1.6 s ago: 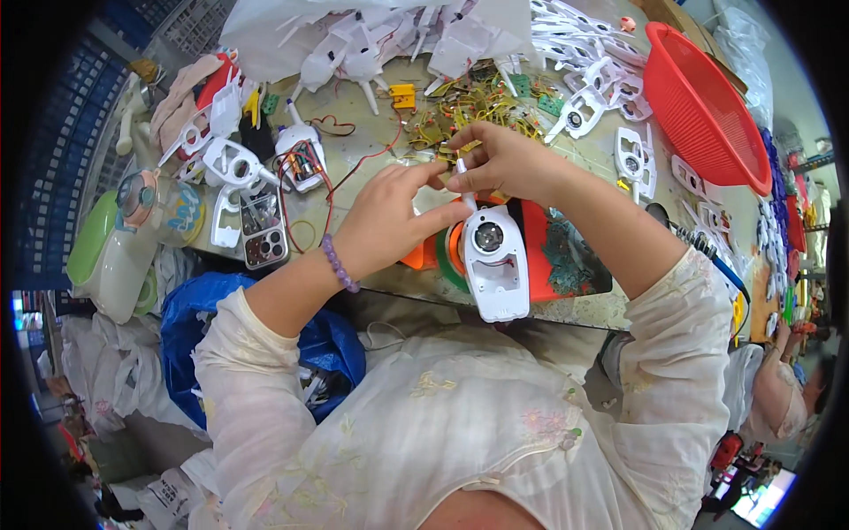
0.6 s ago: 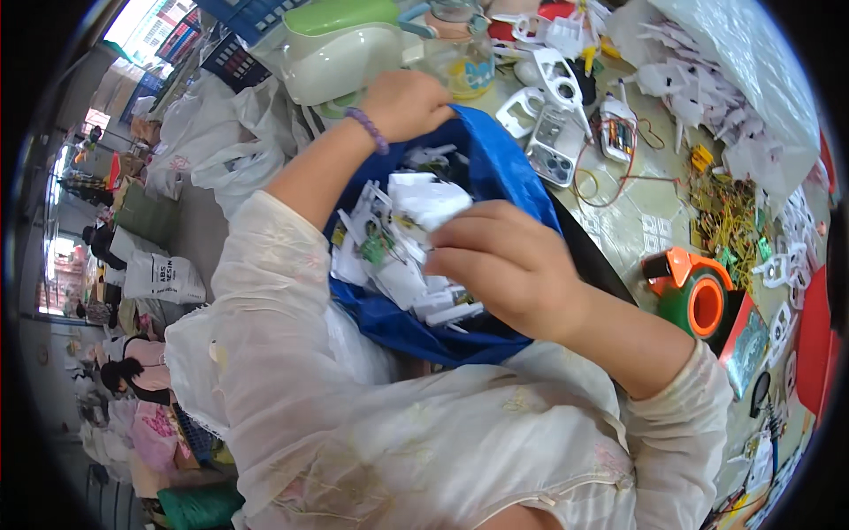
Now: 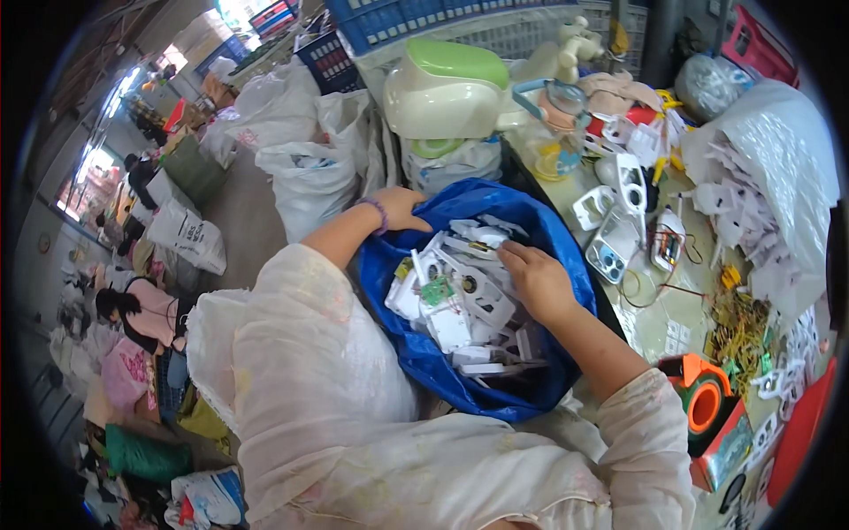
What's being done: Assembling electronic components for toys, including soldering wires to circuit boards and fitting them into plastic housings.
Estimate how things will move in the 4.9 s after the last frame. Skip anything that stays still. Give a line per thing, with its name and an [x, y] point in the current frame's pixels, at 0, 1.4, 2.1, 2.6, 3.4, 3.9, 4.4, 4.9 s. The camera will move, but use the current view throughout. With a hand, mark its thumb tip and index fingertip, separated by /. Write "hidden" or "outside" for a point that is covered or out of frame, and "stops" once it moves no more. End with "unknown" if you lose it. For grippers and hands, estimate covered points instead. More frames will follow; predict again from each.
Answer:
blue bag of toy parts: [471, 298] [627, 342] stops
white back housing with antenna: hidden hidden [756, 272] [697, 398] [693, 404] stops
green circuit board with yellow wires: hidden hidden hidden hidden hidden hidden [781, 413] [740, 455]
left hand: [429, 228]/[426, 202] [692, 206]/[688, 191] [746, 294]/[780, 257] [674, 423]/[700, 412] [744, 354]/[745, 356] [744, 340]/[745, 342] [778, 409]/[781, 398] [740, 448]/[756, 416]
right hand: [514, 276]/[502, 254] [646, 526]/[655, 523] [694, 482]/[715, 472] [707, 444]/[717, 437] [694, 493]/[710, 489] [687, 504]/[700, 499] [738, 482]/[751, 479] [744, 465]/[765, 435]

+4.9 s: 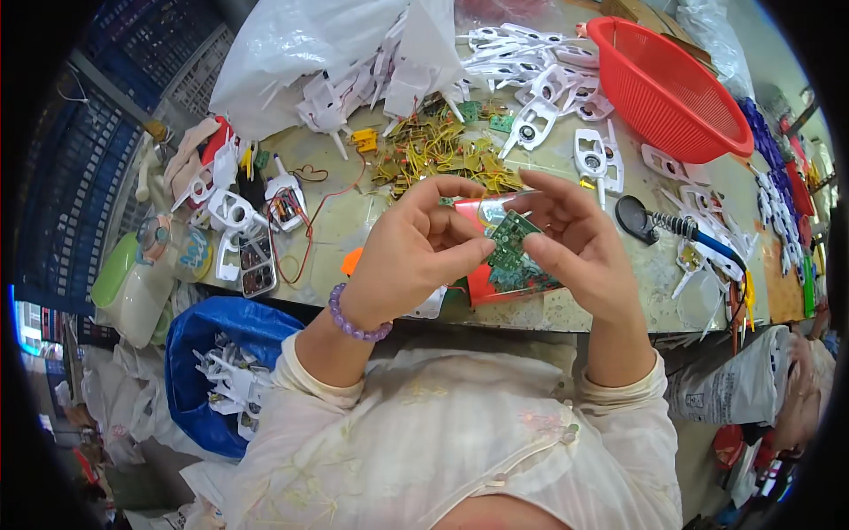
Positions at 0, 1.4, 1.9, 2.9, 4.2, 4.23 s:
white back housing with antenna: [427, 303] [426, 240] [425, 245] [428, 259] [433, 255] [434, 254]
left hand: [486, 247]/[477, 196] [461, 295]/[462, 283] [469, 291]/[468, 280] [468, 284]/[471, 269] [482, 291]/[486, 282] [482, 290]/[485, 281]
right hand: [523, 246]/[515, 188] [489, 298]/[494, 281] [491, 297]/[497, 285] [508, 269]/[514, 230] stops

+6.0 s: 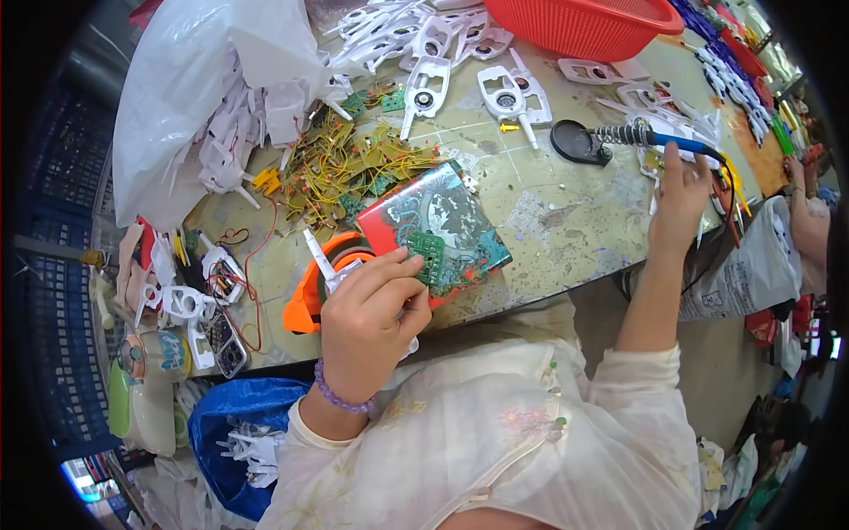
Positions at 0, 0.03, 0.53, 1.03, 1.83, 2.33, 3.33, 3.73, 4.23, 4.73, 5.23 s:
white back housing with antenna: [348, 281] [347, 282] [346, 280] [349, 281] [349, 281] [348, 281] [367, 296] [366, 302] [366, 274] [383, 288] [371, 285]
blue and black soldering iron: [663, 139] [663, 139] [660, 293] [551, 325] [545, 324] [529, 210] [449, 205] [448, 204] [442, 202] [443, 200] [445, 212]
right hand: [671, 144]/[670, 151] [674, 133]/[671, 140] [723, 311]/[704, 303] [618, 359]/[606, 335] [613, 362]/[600, 338] [555, 290]/[554, 237] [445, 257]/[447, 225] [445, 256]/[447, 225] [442, 253]/[441, 224] [442, 250]/[439, 222] [441, 256]/[439, 231]

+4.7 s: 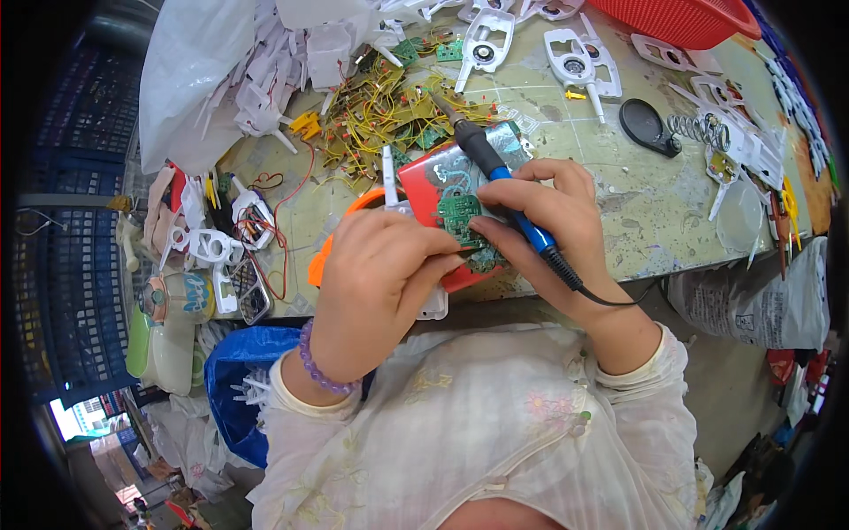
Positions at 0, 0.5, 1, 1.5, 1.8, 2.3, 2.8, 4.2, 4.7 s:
white back housing with antenna: [417, 258] [406, 252] [389, 220] [379, 216] [376, 211] [375, 212] hidden [379, 215] [375, 214]
blue and black soldering iron: [496, 170] [483, 184] [595, 170] [631, 287] [620, 278] [613, 274] [610, 278] [638, 275] [801, 241]
right hand: [488, 223]/[488, 193] [486, 230]/[487, 203] [598, 279]/[607, 188] [700, 328]/[675, 300] [685, 319]/[661, 295] [672, 323]/[653, 295] [670, 332]/[652, 301] [695, 315]/[671, 294] [828, 268]/[817, 256]

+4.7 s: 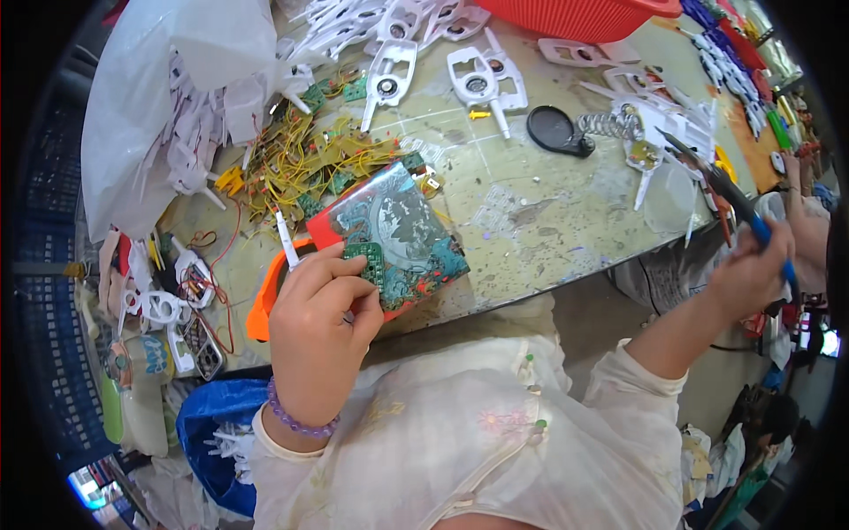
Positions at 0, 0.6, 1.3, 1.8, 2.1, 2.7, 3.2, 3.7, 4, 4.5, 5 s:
white back housing with antenna: [297, 265] [316, 318] stops
green circuit board with yellow wires: [365, 265] [372, 266] [362, 275] [328, 303] hidden hidden hidden hidden hidden hidden hidden
blue and black soldering iron: [740, 209] [638, 131] stops
white front housing with speaker: [474, 78] [474, 78] [474, 78] [474, 78] [474, 78] [470, 78] [419, 25] [439, 242] [425, 265] [391, 225] [332, 266]
left hand: [365, 297]/[362, 291] [350, 320]/[331, 272] [337, 304]/[336, 287] [322, 289]/[288, 210] [339, 286]/[231, 201] [312, 283]/[305, 261] [300, 287]/[290, 273] [335, 298]/[327, 281] [320, 293]/[311, 278] [306, 290]/[298, 275] [329, 298]/[324, 287]
right hand: [776, 228]/[761, 219] [561, 212]/[574, 200] [375, 258]/[373, 242] [338, 293]/[320, 275] [328, 285]/[312, 266] [484, 123]/[492, 114] [546, 44]/[534, 40] [378, 142]/[375, 138] [369, 233]/[391, 204] [437, 218]/[420, 211] [357, 293]/[341, 277]

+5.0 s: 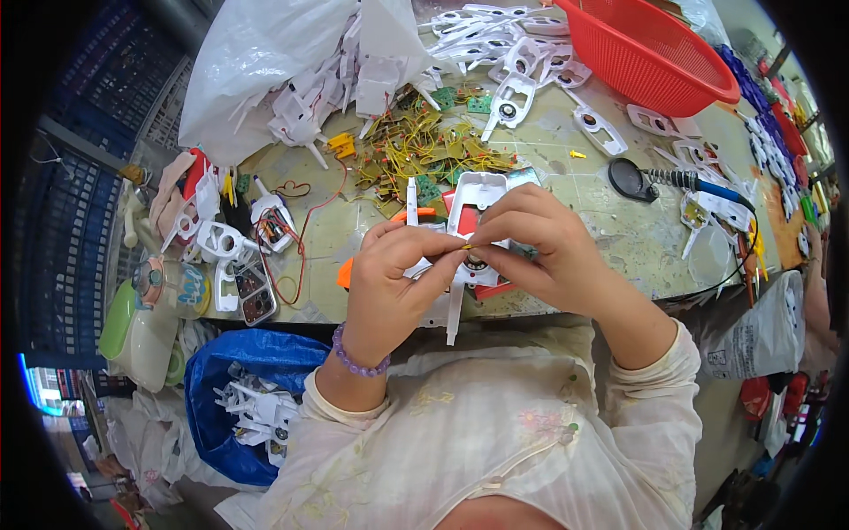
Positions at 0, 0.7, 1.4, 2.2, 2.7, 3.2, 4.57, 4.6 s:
blue and black soldering iron: [700, 184] [700, 184] [700, 184] [665, 320] [632, 307] [613, 322] [575, 247] [576, 247]
white front housing with speaker: [474, 228] [507, 213] stops
left hand: [457, 257]/[456, 245] [476, 271]/[477, 266] [512, 257]/[510, 252] [506, 257]/[501, 258] [508, 263]/[504, 258] [510, 261]/[505, 255] [514, 265]/[519, 256] [515, 265]/[518, 257]
right hand: [485, 257]/[482, 238] [524, 264]/[513, 243] [708, 201]/[722, 199] [723, 340]/[712, 324] [666, 326]/[662, 304] [631, 356]/[638, 332] [567, 302]/[589, 266] [565, 303]/[589, 268]

